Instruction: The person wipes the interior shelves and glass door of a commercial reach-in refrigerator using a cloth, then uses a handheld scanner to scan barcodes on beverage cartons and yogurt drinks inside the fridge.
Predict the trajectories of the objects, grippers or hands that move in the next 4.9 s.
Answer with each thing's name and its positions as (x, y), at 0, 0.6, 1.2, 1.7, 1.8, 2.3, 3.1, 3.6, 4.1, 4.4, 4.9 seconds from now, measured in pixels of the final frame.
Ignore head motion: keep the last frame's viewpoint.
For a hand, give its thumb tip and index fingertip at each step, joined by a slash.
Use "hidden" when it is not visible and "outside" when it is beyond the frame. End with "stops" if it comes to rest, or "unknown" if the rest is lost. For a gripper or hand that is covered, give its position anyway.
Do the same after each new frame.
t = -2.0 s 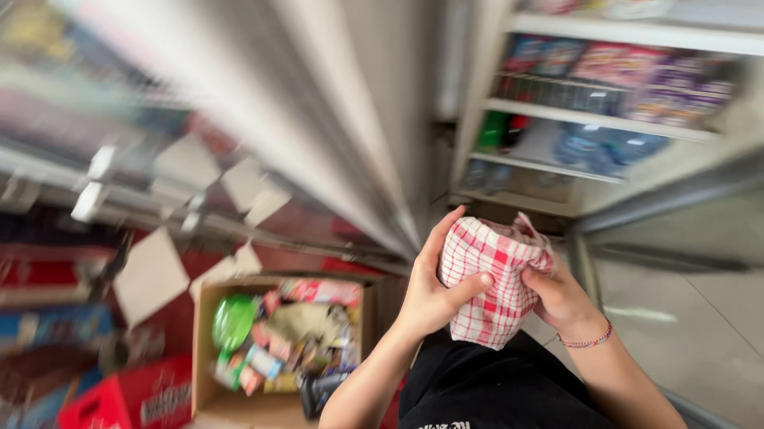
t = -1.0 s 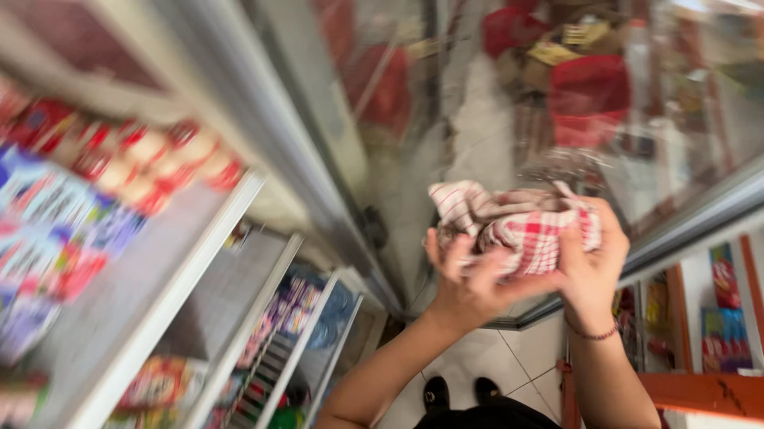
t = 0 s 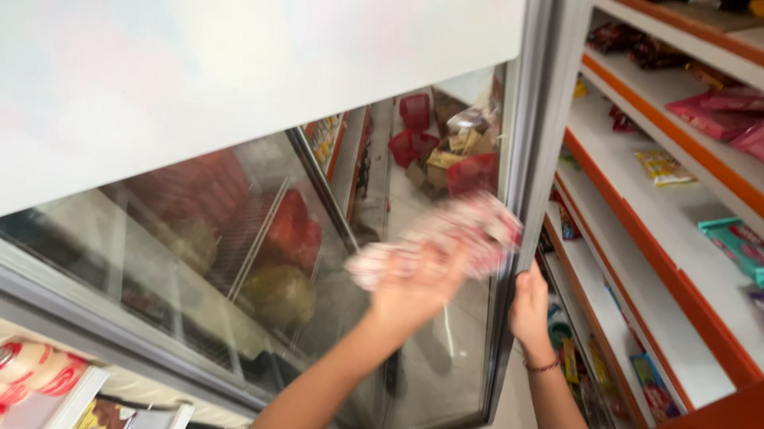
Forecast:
red and white checkered cloth: (444, 244) (300, 43) (360, 206) (361, 314) (339, 332) (369, 337) (421, 207) (446, 283) (463, 360) (452, 396) (458, 376)
glass refrigerator door: (322, 238) (301, 247) (349, 269) (358, 229) (348, 228) (324, 236) (332, 249) (337, 251) (337, 272) (352, 287) (362, 301)
left hand: (441, 229)/(442, 195) (357, 86)/outside (338, 238)/(310, 195) (316, 286)/(301, 255) (281, 306)/(268, 280) (361, 338)/(359, 322) (454, 272)/(449, 256) (451, 315)/(443, 300) (469, 374)/(466, 370) (449, 407)/(450, 400) (458, 390)/(453, 380)
right hand: (524, 274)/(513, 245) (515, 273)/(509, 250) (511, 273)/(511, 271) (498, 288)/(501, 303) (501, 291)/(506, 310) (506, 308)/(505, 319) (510, 329)/(507, 312) (515, 335)/(508, 314) (504, 358)/(491, 347) (493, 381)/(484, 365) (482, 396)/(478, 376)

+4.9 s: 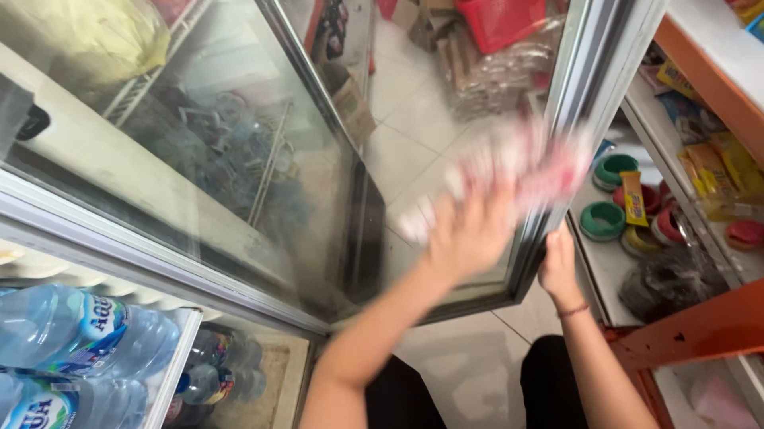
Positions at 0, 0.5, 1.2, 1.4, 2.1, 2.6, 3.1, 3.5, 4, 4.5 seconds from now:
red and white checkered cloth: (507, 176) (90, 49) (472, 169) (107, 288) (473, 274) (261, 182) outside hidden hidden hidden
glass refrigerator door: (334, 143) (338, 133) (328, 150) (345, 162) (344, 198) (310, 123) outside outside outside hidden
left hand: (508, 210)/(497, 181) (221, 162)/(183, 143) (425, 199)/(408, 176) (216, 253)/(183, 264) (481, 280)/(483, 267) (229, 243)/(188, 256) outside unknown
right hand: (555, 230)/(543, 202) (560, 218)/(552, 194) (564, 227)/(552, 206) (570, 228)/(557, 202) (545, 238)/(539, 210) (537, 189)/(544, 163) outside outside unknown

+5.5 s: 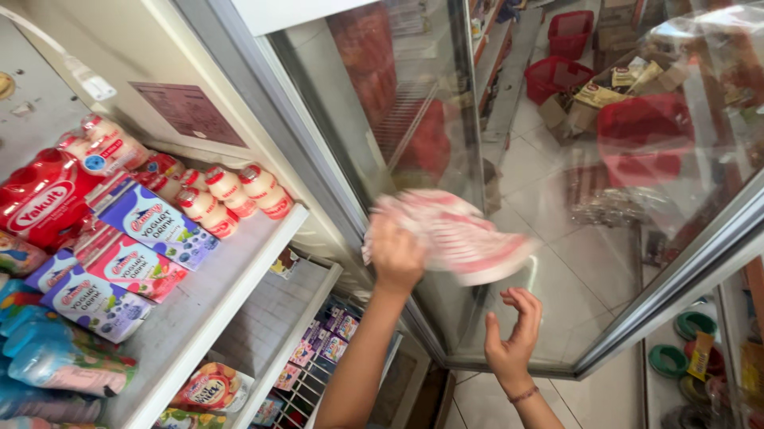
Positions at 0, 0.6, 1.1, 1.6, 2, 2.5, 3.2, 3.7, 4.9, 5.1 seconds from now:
red and white checkered cloth: (451, 236) (412, 255) (442, 255) (497, 333) outside outside outside outside outside outside
left hand: (439, 245)/(439, 224) (416, 255)/(410, 241) (457, 257)/(470, 243) (468, 348)/(475, 335) outside outside outside outside outside outside
right hand: (492, 311)/(510, 291) (488, 313)/(498, 291) (506, 310)/(493, 300) (520, 307)/(473, 303) outside/(407, 415) outside outside outside outside outside

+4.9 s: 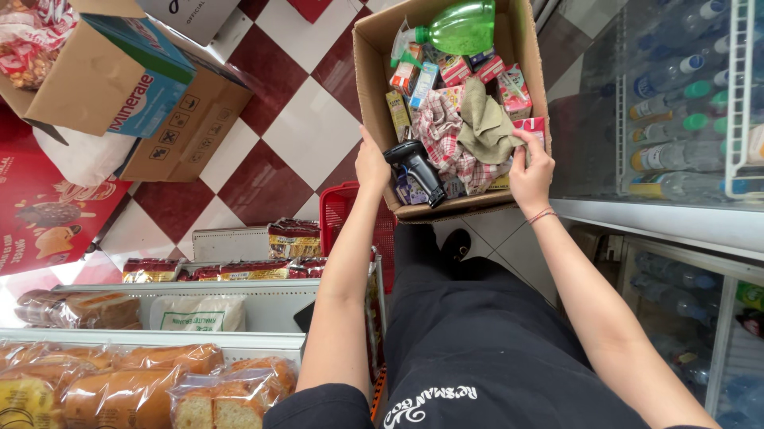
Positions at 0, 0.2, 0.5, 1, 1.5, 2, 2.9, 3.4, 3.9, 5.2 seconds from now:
red and white checkered cloth: (448, 143) (458, 136) (457, 156) (445, 158) (443, 163) (430, 190) (430, 190) (430, 190) (430, 190) (415, 271)
open cardboard box of drink cartons and supplies: (451, 107) (455, 100) (445, 114) (418, 122) (401, 132) (400, 127) (392, 193) (392, 193) (392, 193) (379, 251)
olive green cloth: (485, 123) (495, 120) (496, 137) (476, 123) (458, 116) (451, 115) (446, 137) (437, 156) (435, 158) (401, 179)
left hand: (378, 157)/(358, 121) (383, 159)/(370, 134) (379, 171)/(373, 164) (382, 197)/(381, 194) (371, 205)/(359, 227) (356, 108)/(361, 83) (418, 141)/(426, 128) (412, 157)/(420, 143) (403, 156)/(431, 143) (393, 134)/(403, 127)
right hand: (521, 147)/(515, 134) (514, 154)/(513, 140) (522, 163)/(545, 138) (516, 125)/(520, 103) (501, 115)/(506, 82) (496, 122)/(509, 90) (476, 159)/(489, 139) (462, 175)/(477, 158) (452, 189)/(473, 175) (389, 290)/(423, 309)

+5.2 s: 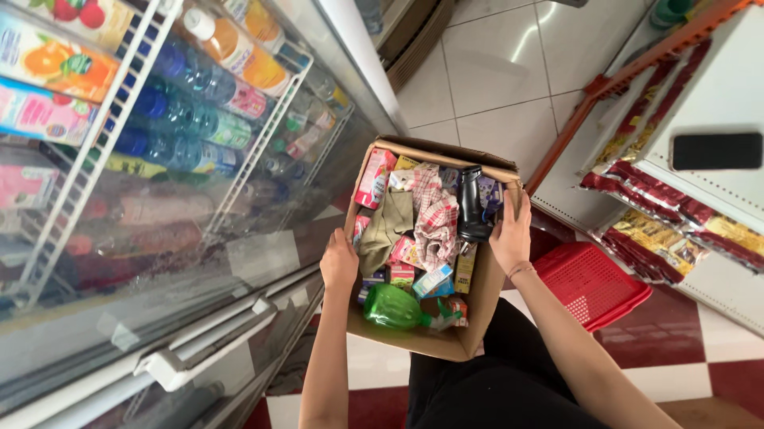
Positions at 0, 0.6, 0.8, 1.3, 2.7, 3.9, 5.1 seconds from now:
red and white checkered cloth: (434, 217) (439, 259) (442, 268) (452, 260) (462, 137) (457, 41) (489, 4)
open cardboard box of drink cartons and supplies: (430, 248) (434, 295) (434, 307) (443, 299) (449, 173) (445, 89) (465, 48)
olive green cloth: (386, 229) (389, 270) (389, 279) (395, 276) (413, 158) (408, 82) (433, 35)
left hand: (350, 241)/(342, 235) (355, 277)/(348, 263) (353, 284)/(348, 272) (359, 281)/(356, 266) (378, 171)/(374, 132) (375, 103)/(366, 67) (392, 40)/outside
right hand: (503, 224)/(514, 186) (512, 263)/(518, 255) (512, 272)/(516, 266) (518, 268)/(519, 260) (505, 213)/(534, 184) (510, 114)/(533, 83) (509, 107)/(541, 84)

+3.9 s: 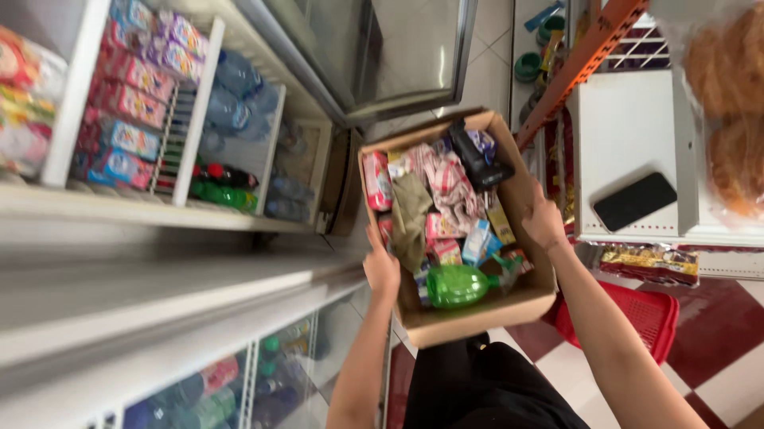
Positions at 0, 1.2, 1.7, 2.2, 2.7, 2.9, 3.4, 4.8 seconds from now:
red and white checkered cloth: (449, 185) (463, 146) (462, 145) (446, 131) (423, 114) (421, 111) (411, 105) (419, 103)
open cardboard box of drink cartons and supplies: (456, 226) (456, 185) (448, 180) (427, 161) (396, 127) (393, 121) (380, 110) (401, 97)
olive green cloth: (409, 217) (414, 161) (412, 152) (398, 126) (384, 85) (388, 78) (375, 69) (396, 58)
left hand: (387, 254)/(365, 226) (377, 187)/(370, 151) (377, 173)/(375, 137) (360, 142)/(367, 104) (350, 83)/(372, 55) (359, 66)/(377, 49) (330, 101)/(329, 65) (317, 101)/(307, 80)
right hand: (528, 210)/(536, 173) (524, 205)/(546, 171) (513, 208)/(540, 174) (480, 204)/(508, 180) (418, 187)/(453, 172) (403, 183)/(439, 174) (452, 112)/(480, 79) (473, 72)/(478, 58)

